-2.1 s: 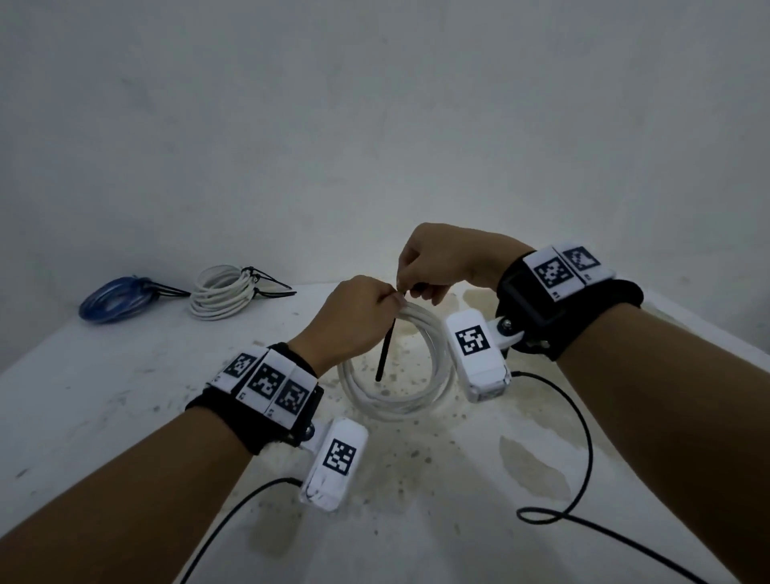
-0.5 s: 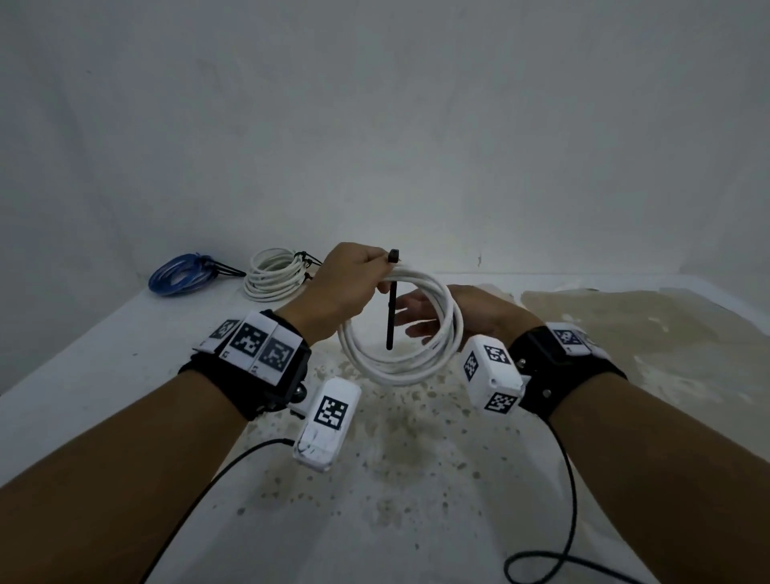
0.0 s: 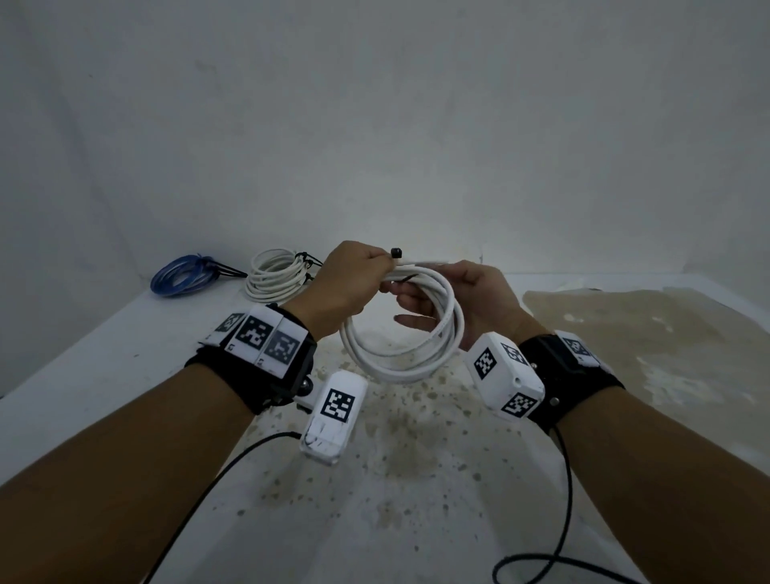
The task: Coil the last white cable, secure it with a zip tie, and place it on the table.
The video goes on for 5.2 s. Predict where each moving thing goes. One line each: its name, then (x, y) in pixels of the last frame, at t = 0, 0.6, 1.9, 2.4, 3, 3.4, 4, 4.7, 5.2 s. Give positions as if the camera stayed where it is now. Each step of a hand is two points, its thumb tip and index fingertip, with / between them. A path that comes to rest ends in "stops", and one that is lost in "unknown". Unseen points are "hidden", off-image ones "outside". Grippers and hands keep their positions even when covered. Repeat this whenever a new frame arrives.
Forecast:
coiled white cable: (402, 323) (395, 333) (393, 342) (392, 345) (397, 344) (395, 345) (393, 343) (397, 329) (394, 334)
black zip tie: (401, 272) (400, 270) (387, 298) (390, 299) (394, 300) (396, 295) (399, 289) (385, 277) (391, 279)
left hand: (388, 257)/(385, 284) (387, 274)/(381, 296) (381, 296)/(382, 307) (383, 295)/(378, 310) (387, 293)/(381, 311) (386, 290)/(379, 310) (386, 286)/(379, 309) (383, 285)/(384, 297) (382, 285)/(385, 302)
right hand: (432, 272)/(400, 273) (392, 267)/(390, 271) (386, 286)/(395, 279) (385, 290)/(402, 270) (389, 289)/(400, 271) (391, 284)/(398, 271) (403, 270)/(404, 269) (381, 293)/(382, 257) (392, 286)/(395, 267)

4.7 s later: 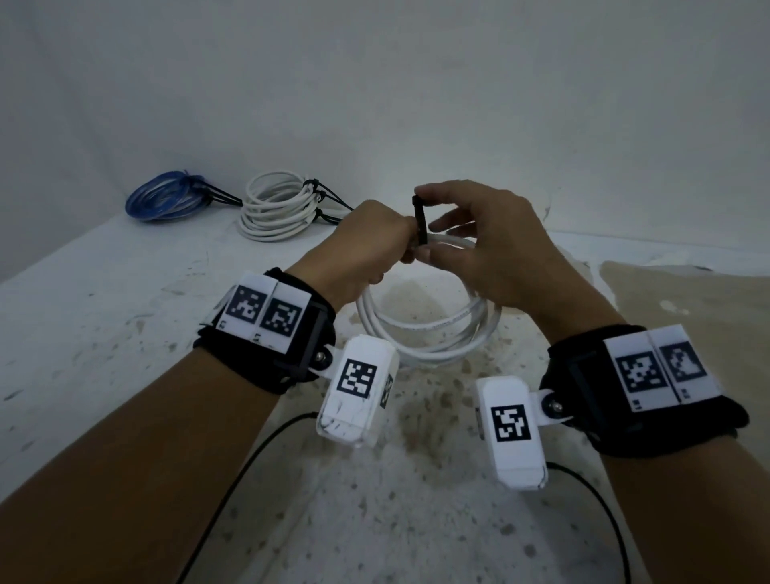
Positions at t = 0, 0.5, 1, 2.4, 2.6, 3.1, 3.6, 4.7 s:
coiled white cable: (428, 301) (424, 307) (438, 308) (480, 321) (474, 329) (463, 316) (482, 324) (352, 184)
black zip tie: (420, 224) (429, 228) (451, 229) (503, 239) (492, 240) (486, 222) (499, 230) (416, 147)
left hand: (416, 235)/(416, 253) (415, 235)/(416, 261) (437, 228)/(426, 264) (491, 231)/(466, 270) (481, 235)/(454, 275) (469, 225)/(447, 263) (487, 235)/(463, 274) (318, 180)/(334, 195)
right hand: (412, 248)/(419, 192) (430, 238)/(438, 210) (451, 208)/(462, 217) (514, 177)/(512, 224) (497, 190)/(489, 227) (478, 201)/(490, 221) (492, 202)/(498, 228) (441, 93)/(388, 149)

